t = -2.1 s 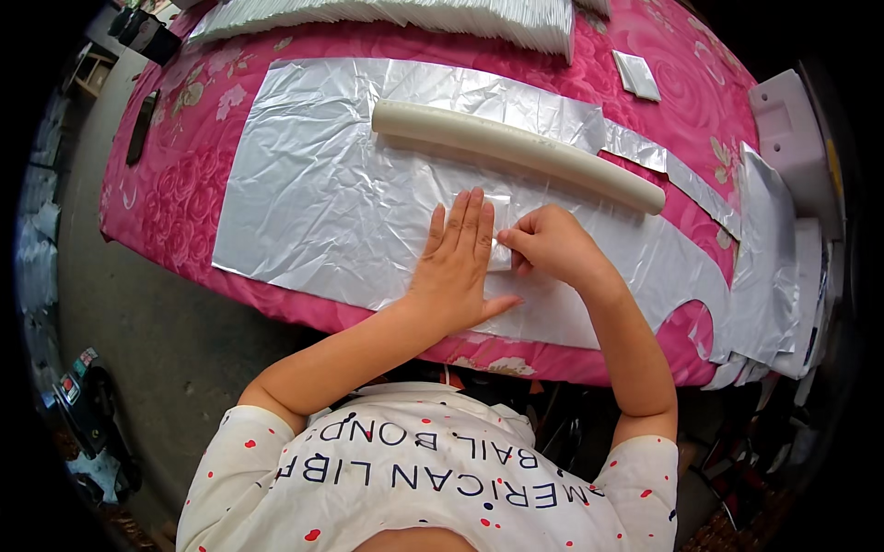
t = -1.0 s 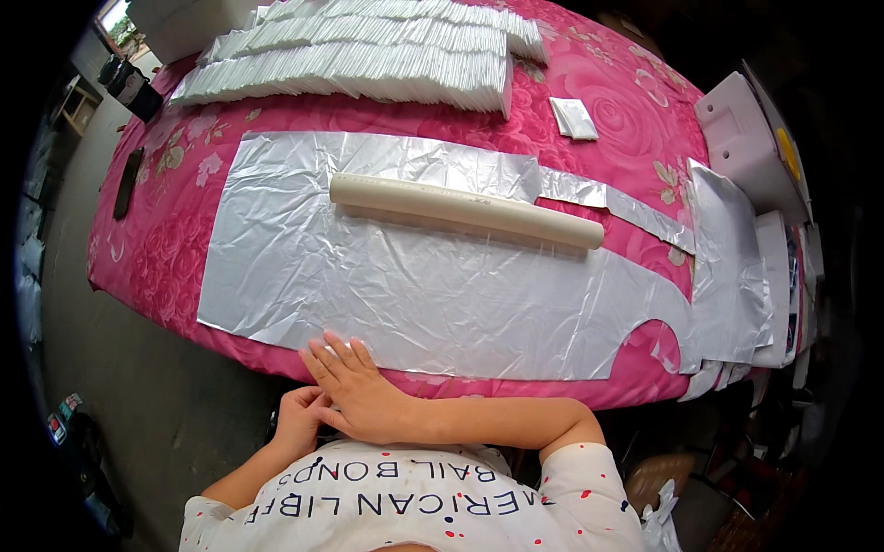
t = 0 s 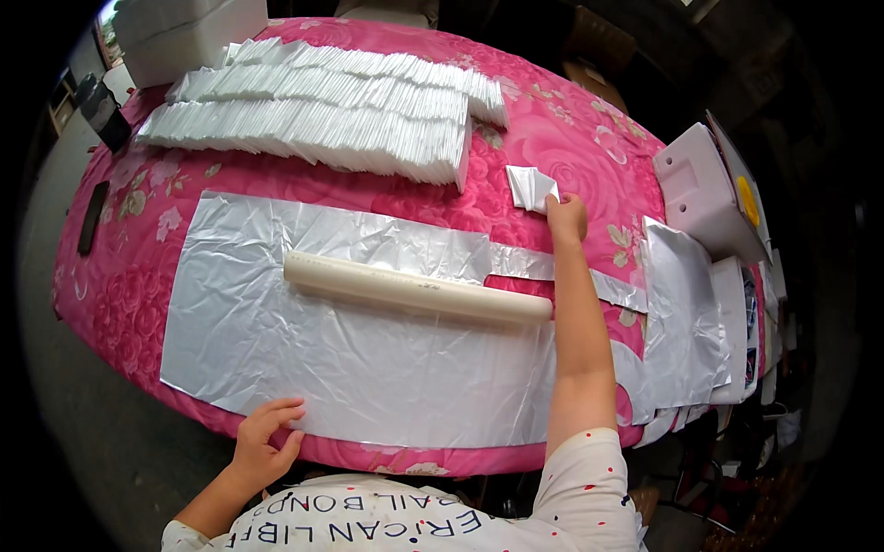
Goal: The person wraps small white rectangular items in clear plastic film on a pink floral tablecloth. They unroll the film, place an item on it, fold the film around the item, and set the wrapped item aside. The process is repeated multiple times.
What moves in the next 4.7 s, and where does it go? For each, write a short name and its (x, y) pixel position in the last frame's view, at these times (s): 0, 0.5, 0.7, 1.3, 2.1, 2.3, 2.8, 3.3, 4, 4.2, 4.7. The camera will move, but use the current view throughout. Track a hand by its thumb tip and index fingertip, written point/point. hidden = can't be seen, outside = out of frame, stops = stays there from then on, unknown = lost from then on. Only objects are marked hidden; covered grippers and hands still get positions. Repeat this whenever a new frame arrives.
cream plastic pipe: (418, 291) (413, 324) (416, 380) (434, 379) (455, 376) (455, 376) (445, 370) (454, 377) stops
white plastic apron sheet: (384, 338) (384, 338) (384, 338) (472, 341) (497, 381) (383, 347) (356, 326) (350, 334) (349, 325) (354, 326) (354, 303)
left hand: (298, 436)/(299, 414) (352, 445)/(363, 417) (410, 438)/(406, 370) unknown
right hand: (552, 196)/(566, 196) (476, 383)/(489, 343) (435, 459)/(456, 417) (629, 374)/(636, 360) (437, 481)/(442, 457) (458, 469)/(481, 449) (433, 480)/(443, 475) (437, 486)/(446, 482) (536, 235)/(521, 228) (634, 248)/(629, 233) (270, 273)/(270, 248)

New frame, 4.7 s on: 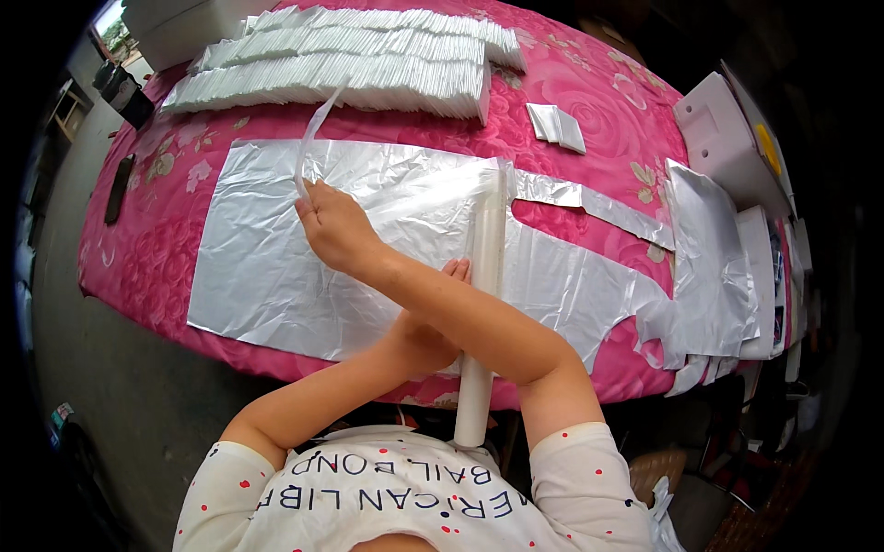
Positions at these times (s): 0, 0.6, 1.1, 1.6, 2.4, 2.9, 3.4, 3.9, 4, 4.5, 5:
cream plastic pipe: (483, 301) (482, 304) (458, 297) (269, 268) (259, 256) (352, 258) (363, 350) (360, 354) (359, 354) (338, 415) (414, 308)
white plastic apron sheet: (380, 228) (356, 245) (333, 238) (258, 251) (272, 216) (361, 215) (383, 314) (381, 323) (385, 319) (521, 263) (441, 268)
left hand: (465, 325)/(467, 276) (452, 248)/(450, 217) (414, 163)/(435, 170) (177, 321)/(194, 295) (242, 390)/(290, 347) (333, 344)/(339, 325) (318, 419)/(340, 418) (312, 422)/(340, 421) (311, 426)/(341, 424) (282, 454)/(297, 438) (397, 362)/(411, 328)
right hand: (297, 202)/(297, 183) (463, 290)/(482, 227) (449, 353)/(455, 278) (269, 347)/(247, 296) (225, 230)/(239, 217) (309, 278)/(330, 252) (478, 211)/(472, 206) (436, 251)/(439, 258) (448, 241)/(451, 249) (593, 204)/(590, 210) (486, 187)/(485, 192)

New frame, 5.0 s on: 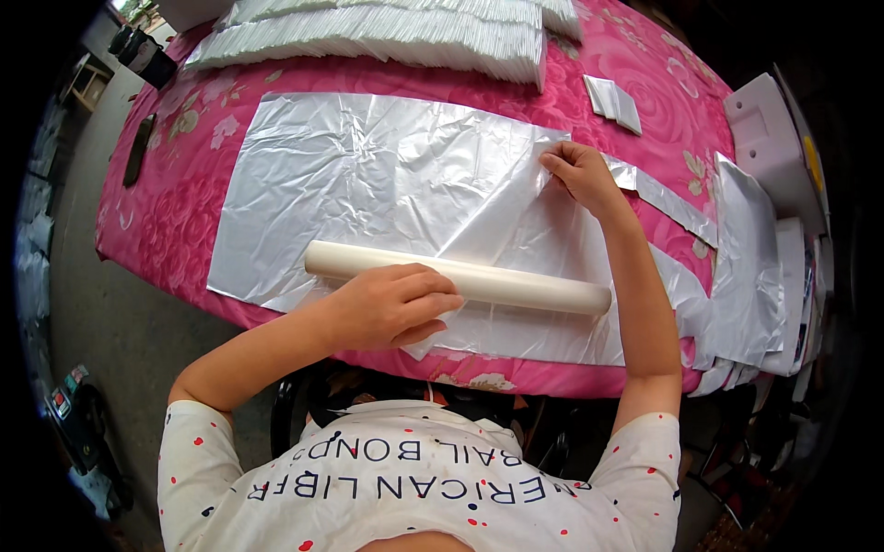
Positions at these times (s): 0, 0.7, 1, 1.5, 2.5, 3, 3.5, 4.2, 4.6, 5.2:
cream plastic pipe: (460, 280) (463, 289) (608, 219) (479, 265) (496, 156) stops
white plastic apron sheet: (486, 237) (475, 237) (470, 251) (469, 229) (460, 288) (477, 225) (474, 228) (471, 270) (467, 299) (465, 254)
left hand: (437, 338)/(456, 302) (461, 402)/(470, 335) (449, 405)/(471, 339) (447, 389)/(473, 345) (429, 340)/(457, 296) (464, 307)/(451, 227) (465, 324)/(464, 259) (447, 333)/(457, 313) (431, 327)/(455, 297) (442, 267)/(422, 213)
right hand: (543, 158)/(540, 163) (485, 317)/(472, 272) (608, 251)/(622, 213) (505, 284)/(492, 244) (485, 314)/(471, 294) (488, 262)/(491, 270) (486, 278)/(491, 235) (496, 289)/(479, 271) (491, 308)/(481, 294) (482, 256)/(491, 276)

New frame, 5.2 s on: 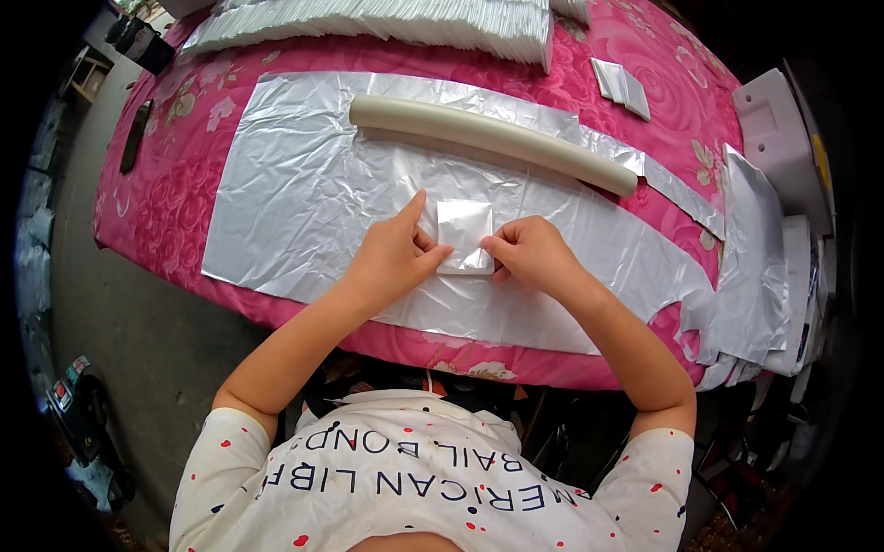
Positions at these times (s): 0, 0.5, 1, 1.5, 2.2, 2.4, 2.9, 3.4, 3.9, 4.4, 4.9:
cream plastic pipe: (497, 135) (497, 135) (497, 135) (497, 135) (497, 135) (497, 135) (490, 139) (512, 243) (531, 247) (536, 257) (552, 263)
white plastic apron sheet: (466, 237) (477, 239) (477, 237) (523, 183) (578, 118) (638, 98) stops
white plastic apron sheet: (398, 196) (398, 196) (398, 196) (398, 196) (398, 196) (398, 196) (398, 196) (398, 196) (398, 196) (532, 225) (579, 249)
left hand: (442, 250)/(422, 194) (491, 289)/(474, 209) (496, 300)/(474, 203) (370, 374)/(381, 366) (371, 334)/(380, 293) (385, 349)/(403, 321) (393, 349)/(408, 317) (512, 318)/(523, 239) (530, 324)/(554, 259) (534, 332)/(559, 277) (573, 331)/(584, 269)
right hand: (484, 240)/(493, 261) (489, 240)/(494, 263) (510, 271)/(525, 265) (386, 287)/(396, 230) (597, 121)/(591, 121) (645, 97)/(645, 105) (568, 180)/(574, 145) (541, 324)/(553, 282) (707, 327)/(731, 313) (695, 306)/(705, 292) (626, 320)/(638, 318)

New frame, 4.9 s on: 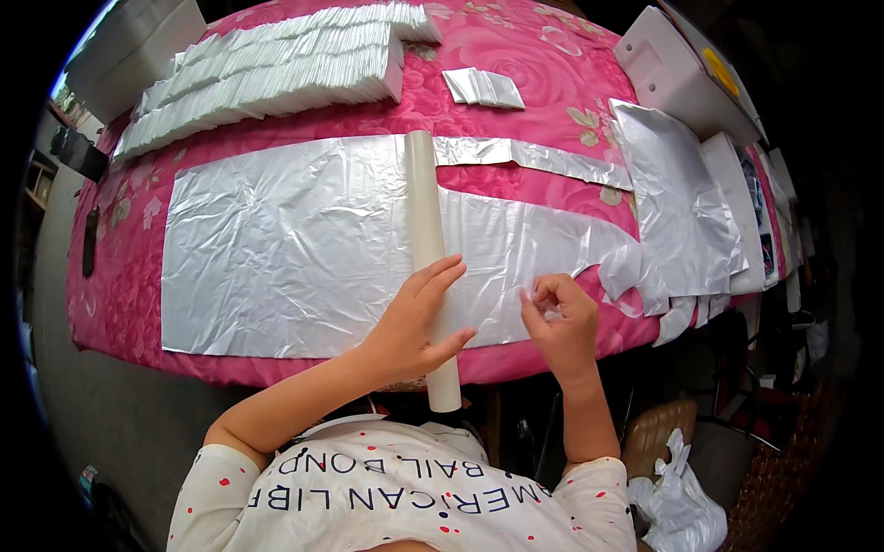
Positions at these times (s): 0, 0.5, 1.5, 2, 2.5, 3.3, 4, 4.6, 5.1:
cream plastic pipe: (430, 269) (421, 270) (423, 276) (422, 273) (422, 273) (422, 273) (233, 282) (193, 279) (275, 241)
white plastic apron sheet: (394, 246) (335, 263) (315, 246) (316, 249) (301, 252) (290, 238) (239, 264) (205, 243) (305, 196)
left hand: (467, 326)/(464, 266) (230, 277)/(233, 271) (407, 304)/(402, 250) (406, 304)/(403, 251) (408, 307)/(406, 257) (360, 146)/(390, 156) (139, 323)/(164, 301) (223, 382)/(204, 346) (281, 376)/(288, 340)
right hand: (528, 300)/(538, 295) (433, 379)/(464, 361) (415, 261)/(443, 290) (536, 116)/(523, 105) (259, 155)/(262, 142) (437, 324)/(432, 276) (241, 339)/(219, 306) (169, 274)/(194, 210) (225, 226)/(246, 201)

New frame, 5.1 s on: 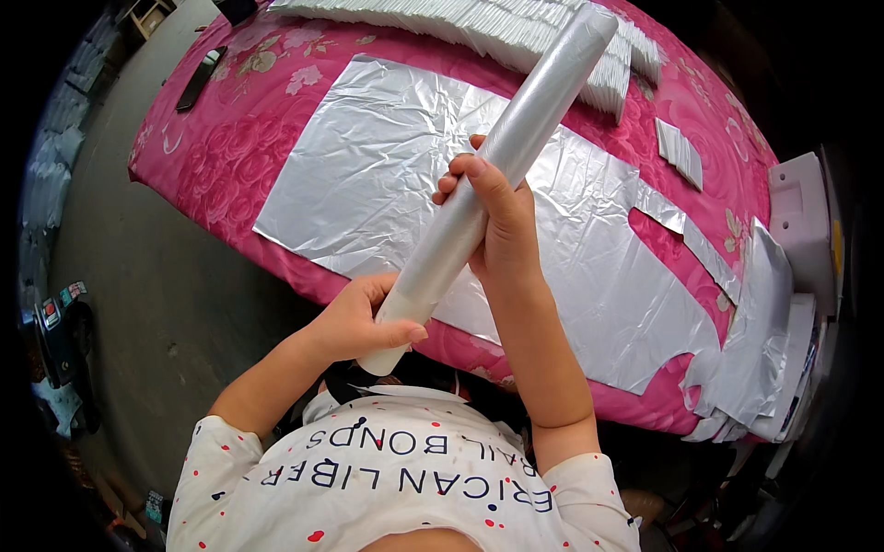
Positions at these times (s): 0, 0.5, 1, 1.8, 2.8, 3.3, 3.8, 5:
cream plastic pipe: (479, 193) (513, 215) (430, 312) (425, 326) (517, 278) (517, 284) (639, 261) (580, 183)
white plastic apron sheet: (501, 159) (541, 166) (469, 276) (503, 269) (539, 251) (535, 250) (533, 263) (513, 294)
left hand: (421, 333)/(431, 294) (479, 288)/(461, 233) (387, 370)/(395, 356) (369, 391)/(385, 374) (473, 380)/(514, 337) (473, 398)/(512, 356) (472, 395)/(523, 359) (479, 359)/(521, 312)
right hand: (471, 157)/(475, 137) (494, 200)/(502, 190) (602, 188)/(595, 182) (610, 208)/(607, 217) (607, 190)/(606, 199) (520, 324)/(529, 275) (636, 304)/(657, 265) (532, 335)/(525, 310)

